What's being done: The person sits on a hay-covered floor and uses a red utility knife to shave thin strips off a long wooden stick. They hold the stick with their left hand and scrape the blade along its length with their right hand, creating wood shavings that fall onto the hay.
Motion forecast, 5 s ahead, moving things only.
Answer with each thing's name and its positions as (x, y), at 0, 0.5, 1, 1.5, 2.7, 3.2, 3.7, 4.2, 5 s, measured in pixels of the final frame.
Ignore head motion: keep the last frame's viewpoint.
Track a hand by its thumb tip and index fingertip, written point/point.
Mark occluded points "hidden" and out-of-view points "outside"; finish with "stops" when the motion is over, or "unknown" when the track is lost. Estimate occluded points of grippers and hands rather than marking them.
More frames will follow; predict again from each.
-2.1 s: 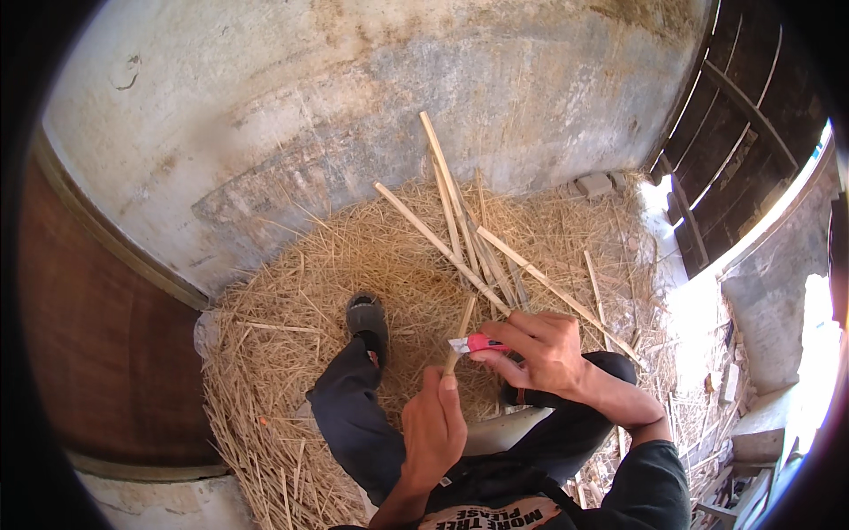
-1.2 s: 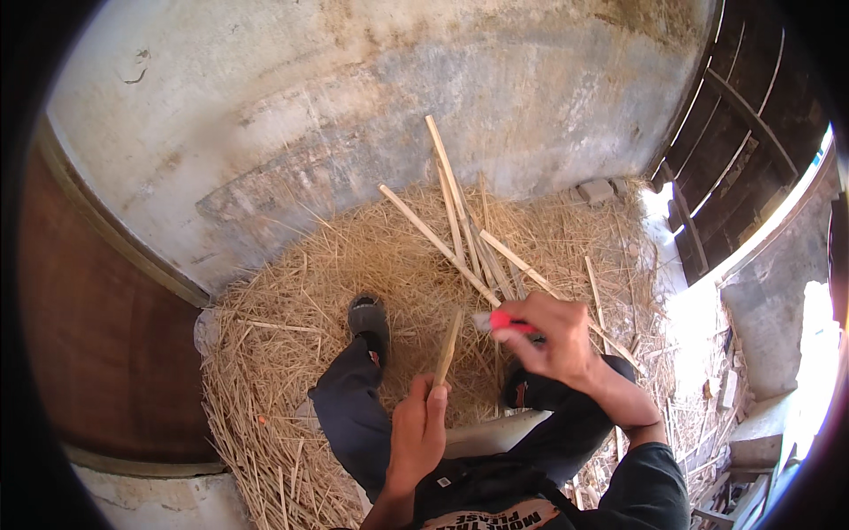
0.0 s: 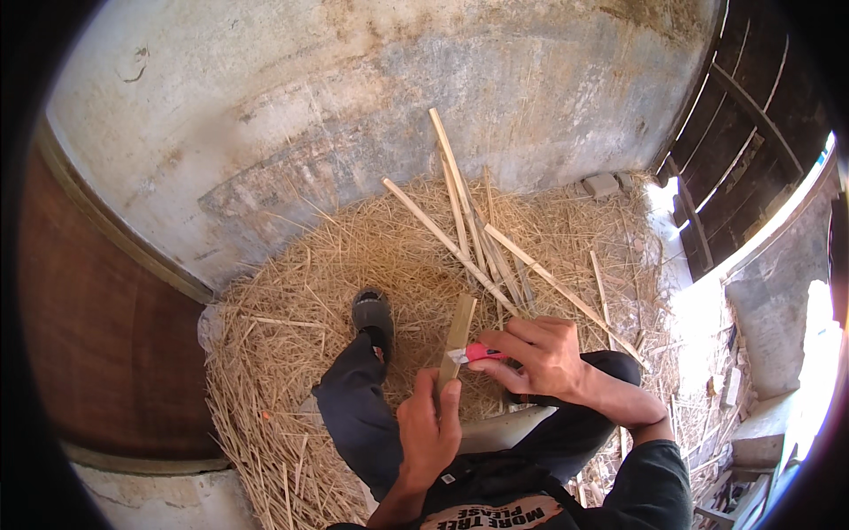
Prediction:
red utility knife: (482, 352) (477, 346) (530, 304) (476, 361) (522, 313) (527, 316) (498, 350) (499, 337) (494, 333)
long flat wooden stick: (451, 362) (449, 358) (445, 356) (446, 356) (473, 367) (458, 370) (458, 367) (459, 359) (456, 357)
left hand: (452, 380)/(448, 384) (450, 377)/(449, 378) (445, 380)/(447, 381) (452, 382)/(447, 381) (470, 393)/(477, 388) (447, 414)/(447, 390) (449, 409)/(442, 383) (452, 401)/(443, 378) (454, 399)/(453, 376)
right hand: (475, 367)/(484, 341) (475, 351)/(485, 332) (511, 313)/(516, 295) (473, 376)/(478, 348) (481, 337)/(474, 322) (508, 334)/(510, 306) (489, 368)/(496, 335) (490, 355)/(499, 327) (485, 347)/(497, 320)

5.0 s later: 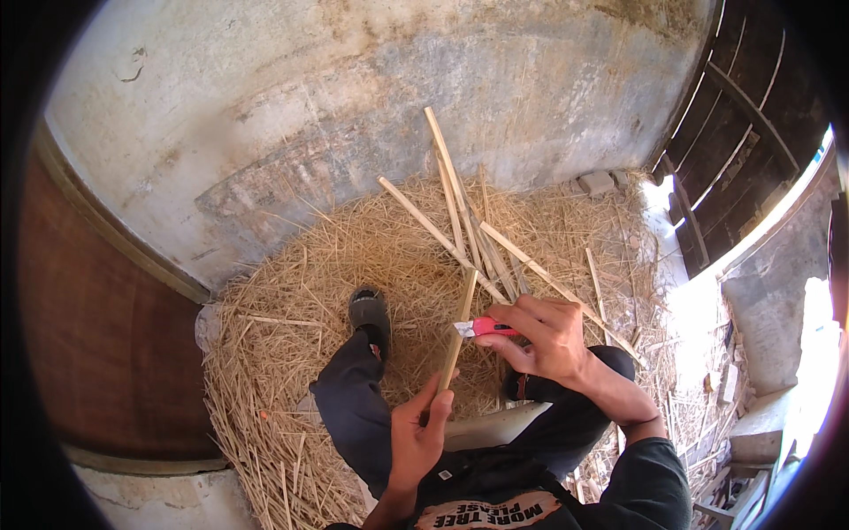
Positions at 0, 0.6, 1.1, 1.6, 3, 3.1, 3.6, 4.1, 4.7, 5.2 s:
red utility knife: (490, 327) (487, 326) (508, 298) (504, 330) (514, 316) (497, 332) (490, 334) (573, 218) (522, 299) (532, 296)
long flat wooden stick: (452, 352) (449, 350) (459, 352) (450, 354) (445, 351) (447, 352) (448, 360) (488, 395) (452, 369) (465, 371)
left hand: (450, 394)/(449, 371) (441, 390)/(437, 367) (451, 399)/(458, 379) (440, 401)/(436, 378) (438, 402)/(433, 378) (441, 400)/(433, 376) (445, 399)/(431, 376) (464, 431)/(455, 410) (429, 391)/(467, 403) (452, 392)/(481, 389)
right hand: (481, 342)/(492, 315) (479, 338)/(488, 314) (499, 302)/(507, 283) (492, 344)/(497, 319) (499, 327)/(504, 305) (484, 348)/(492, 322) (479, 351)/(490, 325) (554, 239)/(558, 230) (493, 311)/(481, 292) (495, 311)/(486, 300)

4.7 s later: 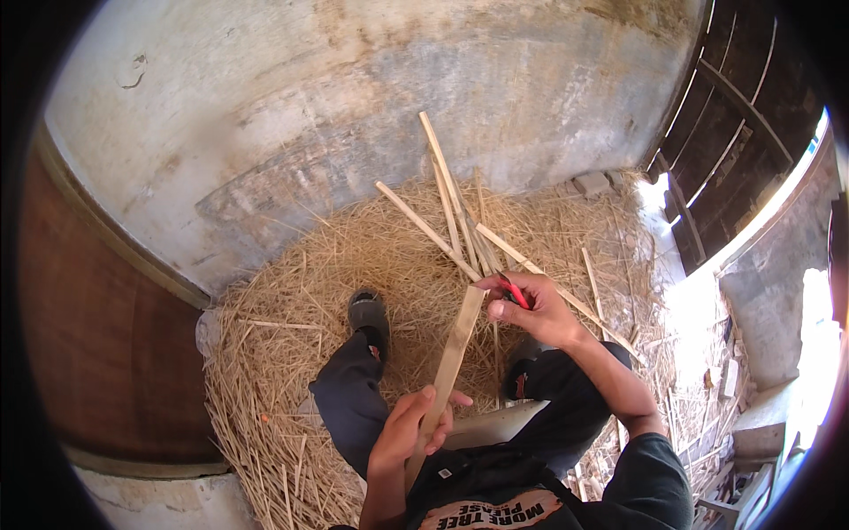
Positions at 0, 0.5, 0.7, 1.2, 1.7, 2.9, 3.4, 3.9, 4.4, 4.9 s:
red utility knife: (516, 294) (526, 291) (519, 292) (490, 321) (487, 317) (484, 332) (480, 330) (556, 253) (483, 340) (484, 337)
long flat wooden stick: (450, 364) (462, 366) (459, 352) (455, 353) (453, 355) (445, 356) (442, 359) (457, 387) (443, 367) (446, 362)
left hand: (427, 386)/(465, 398) (450, 387)/(479, 384) (454, 389)/(473, 390) (452, 387)/(462, 393) (451, 391)/(455, 397) (438, 391)/(450, 415) (437, 395)/(445, 423) (441, 421)/(447, 448) (434, 398)/(446, 416) (444, 397)/(448, 409)
right hand: (488, 307)/(476, 288) (490, 306)/(482, 296) (498, 307)/(498, 282) (482, 335)/(489, 310) (481, 328)/(486, 307) (476, 346)/(483, 322) (474, 344)/(482, 320) (543, 257)/(545, 249) (476, 355)/(481, 327) (475, 353)/(483, 326)

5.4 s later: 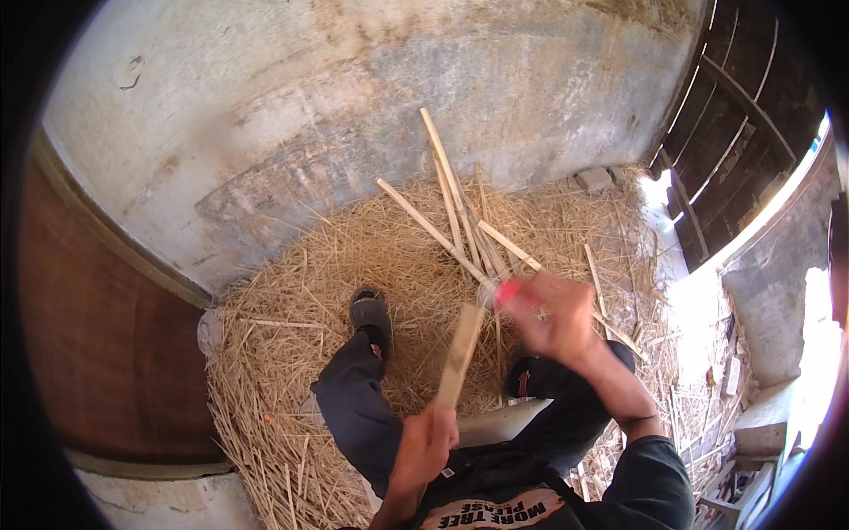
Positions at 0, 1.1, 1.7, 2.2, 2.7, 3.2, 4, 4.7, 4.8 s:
red utility knife: (512, 294) (477, 348) (585, 218) (490, 350) (589, 254) (497, 357) (509, 332) (503, 357) (502, 356)
long flat wooden stick: (455, 370) (445, 365) (472, 396) (450, 373) (487, 405) (456, 377) (456, 377) (457, 385) (456, 384)
left hand: (449, 411)/(448, 437) (436, 398)/(445, 423) (448, 427)/(450, 447) (443, 407)/(444, 412) (468, 438)/(463, 441) (454, 409)/(448, 412) (454, 411)/(449, 414) (457, 415)/(443, 416) (457, 414)/(441, 415)
right hand: (512, 287)/(520, 270) (470, 363)/(478, 336) (563, 226)/(565, 217) (478, 367)/(489, 338) (570, 257)/(574, 250) (485, 374)/(497, 346) (497, 344)/(505, 321) (487, 371)/(500, 347) (488, 369)/(500, 345)

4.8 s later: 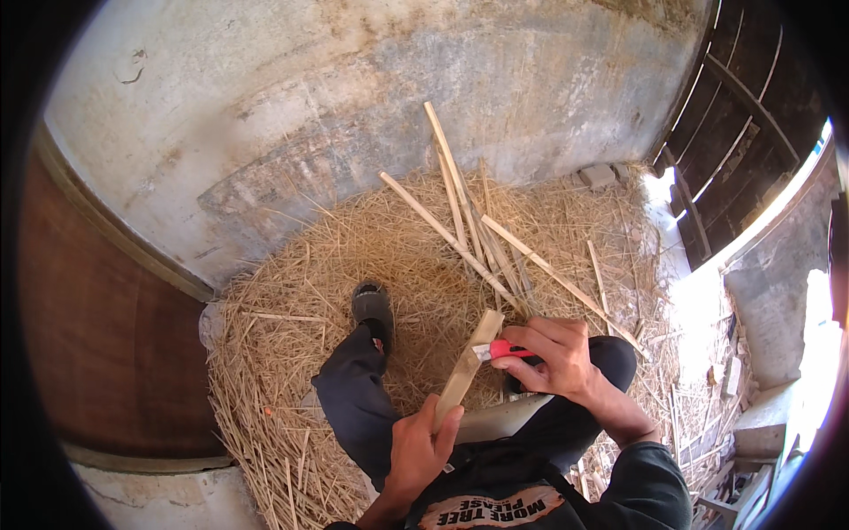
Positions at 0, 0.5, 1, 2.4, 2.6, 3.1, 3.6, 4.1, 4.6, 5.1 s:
red utility knife: (507, 350) (516, 338) (570, 273) (510, 341) (603, 232) (527, 313) (529, 287) (612, 187) (586, 265) (564, 290)
long flat wooden stick: (460, 378) (463, 377) (471, 388) (461, 380) (477, 406) (457, 370) (465, 365) (509, 318) (504, 290) (528, 278)
left hand: (460, 408)/(444, 409) (457, 409)/(448, 415) (460, 429)/(452, 432) (452, 419)/(457, 420) (451, 438)/(451, 453) (439, 391)/(445, 425) (452, 392)/(461, 393) (441, 455)/(447, 435) (437, 411)/(444, 421) (473, 399)/(469, 380)
right hand: (493, 362)/(506, 339) (500, 349)/(514, 326) (556, 276)/(564, 264) (496, 353)/(512, 329) (597, 233)/(597, 232) (492, 328)/(481, 299) (496, 294)/(483, 303) (590, 169)/(562, 172) (572, 251)/(556, 229) (530, 293)/(521, 309)

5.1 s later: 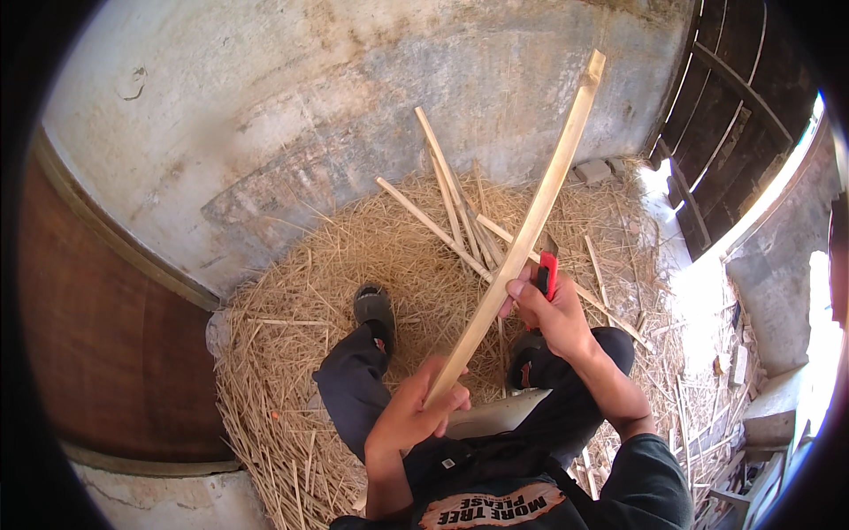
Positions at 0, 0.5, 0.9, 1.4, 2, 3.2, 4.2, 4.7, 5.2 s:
red utility knife: (547, 277) (585, 238) (499, 356) (476, 379) (472, 377) (581, 246) (479, 369) (485, 360) (597, 236)
long flat wooden stick: (512, 268) (524, 261) (505, 241) (499, 238) (492, 235) (524, 266) (500, 251) (501, 250) (543, 281)
left hand: (465, 388)/(461, 370) (456, 403)/(442, 389) (470, 390)/(452, 377) (486, 390)/(451, 361) (482, 382)/(455, 363) (473, 406)/(469, 392) (473, 378)/(459, 362) (464, 378)/(457, 371) (464, 417)/(456, 413)
right hand: (513, 281)/(506, 298) (569, 229)/(561, 235) (485, 370)/(493, 339) (481, 386)/(474, 360) (480, 381)/(471, 356) (566, 253)/(573, 237) (475, 380)/(476, 354) (478, 369)/(483, 343) (586, 232)/(592, 225)

